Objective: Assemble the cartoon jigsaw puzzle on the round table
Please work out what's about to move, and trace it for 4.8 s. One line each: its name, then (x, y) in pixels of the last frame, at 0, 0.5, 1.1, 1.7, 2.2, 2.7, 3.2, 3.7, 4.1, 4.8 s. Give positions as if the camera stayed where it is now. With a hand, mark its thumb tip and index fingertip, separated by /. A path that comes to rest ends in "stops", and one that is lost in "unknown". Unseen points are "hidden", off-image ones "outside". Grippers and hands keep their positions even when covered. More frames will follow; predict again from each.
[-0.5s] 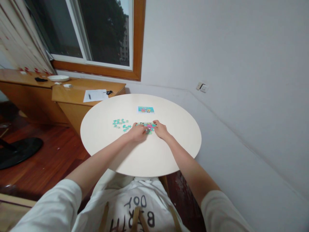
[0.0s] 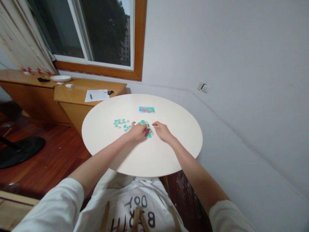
partly assembled cartoon puzzle: (145, 128) (143, 128) (144, 128) (144, 130) (147, 131) (147, 136) (147, 136) (145, 142) (145, 136) (142, 146)
left hand: (145, 131)/(146, 132) (152, 138)/(152, 132) (149, 136)/(150, 131) (153, 140)/(149, 132) (155, 130)/(150, 123) (154, 137)/(150, 129) (158, 130)/(152, 122) (157, 141)/(153, 133) (157, 136)/(153, 129) (156, 146)/(153, 137)

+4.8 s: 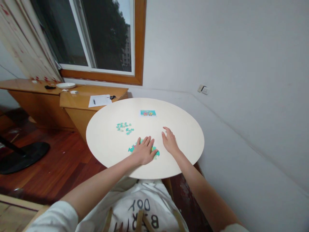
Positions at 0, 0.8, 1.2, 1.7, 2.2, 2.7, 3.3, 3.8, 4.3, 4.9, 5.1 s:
partly assembled cartoon puzzle: (144, 148) (147, 136) stops
bunch of loose turquoise puzzle pieces: (125, 128) (125, 128) (125, 128) (123, 128) (122, 129) (122, 130) (124, 132) (125, 134) (127, 135) (125, 136) (125, 136)
left hand: (158, 148)/(154, 139) (156, 135)/(152, 127) (146, 126)/(142, 119) (131, 127)/(131, 122) (128, 130)/(128, 128) (130, 129)/(129, 126) (128, 131)/(130, 130) (125, 129)/(129, 129) (132, 132)/(134, 128) (125, 124)/(128, 127) (118, 121)/(122, 124)
right hand: (163, 132)/(162, 128) (163, 132)/(163, 128) (163, 132)/(163, 128) (159, 135)/(157, 129) (141, 138)/(142, 131) (144, 135)/(144, 130) (145, 135)/(144, 130) (148, 134)/(145, 130) stops

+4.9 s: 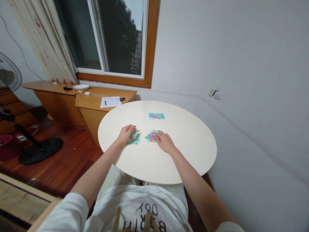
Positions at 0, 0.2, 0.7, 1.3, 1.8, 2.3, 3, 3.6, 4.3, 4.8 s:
left hand: (135, 126)/(137, 129) (128, 122)/(131, 125) (124, 124)/(127, 125) (123, 128)/(126, 127) (126, 131)/(127, 131) (128, 132)/(127, 132) (129, 137)/(127, 136) stops
right hand: (156, 137)/(154, 133) (157, 137)/(154, 133) (159, 137)/(156, 133) (163, 135)/(160, 131) (165, 134)/(162, 131) stops

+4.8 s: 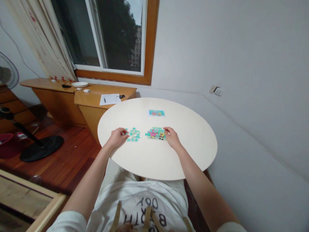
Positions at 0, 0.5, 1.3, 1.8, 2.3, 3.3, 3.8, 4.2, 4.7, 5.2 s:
turquoise puzzle piece: (127, 130) (127, 130) (126, 119) (133, 115) (133, 115) (132, 114) (132, 114) (133, 115) stops
pale green puzzle piece: hidden hidden (138, 132) (141, 132) (141, 131) (149, 119) (166, 119) (164, 120) (162, 121) (152, 126)
left hand: (129, 135)/(127, 134) (128, 134)/(128, 133) (126, 119)/(126, 120) (134, 113)/(134, 114) (133, 113)/(133, 114) (133, 112)/(132, 113) (133, 113)/(132, 113) (133, 114)/(132, 115) stops
right hand: (165, 132)/(162, 130) (165, 133)/(161, 129) (137, 134)/(137, 132) (140, 132)/(140, 131) (139, 132)/(142, 131) (151, 119)/(149, 120) (166, 119)/(167, 119) (164, 120)/(164, 121) (163, 120)/(163, 121) (153, 126)/(150, 126)

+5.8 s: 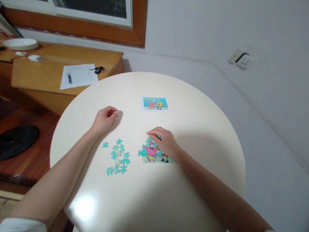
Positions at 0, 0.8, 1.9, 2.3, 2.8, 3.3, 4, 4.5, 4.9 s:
turquoise puzzle piece: (118, 113) (118, 113) (118, 114) (117, 114) (117, 114) (117, 115) (123, 119) stops
left hand: (119, 113)/(118, 114) (118, 113)/(118, 114) (118, 113)/(117, 114) (116, 112)/(117, 114) (115, 112)/(117, 113) (116, 113)/(118, 114) (122, 119)/(122, 120) stops
right hand: (150, 135)/(145, 136) (157, 133)/(149, 137) (155, 134)/(148, 138) (155, 135)/(148, 138) (156, 136)/(148, 140) (159, 130)/(154, 131) (156, 133)/(150, 136) (140, 141)/(134, 142) (121, 149)/(118, 147)

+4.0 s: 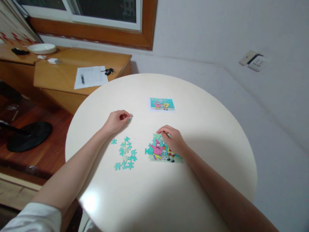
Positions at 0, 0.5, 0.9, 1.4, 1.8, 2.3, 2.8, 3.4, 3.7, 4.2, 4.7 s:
turquoise puzzle piece: hidden hidden hidden (132, 142) (132, 143) (133, 141) (173, 130) (171, 131) stops
right hand: (163, 132)/(157, 135) (146, 139)/(141, 140) (128, 146)/(126, 145) (130, 148)/(130, 140) (131, 147)/(133, 142) (133, 143)/(131, 141) (172, 128)/(173, 127) (170, 130)/(170, 129) stops

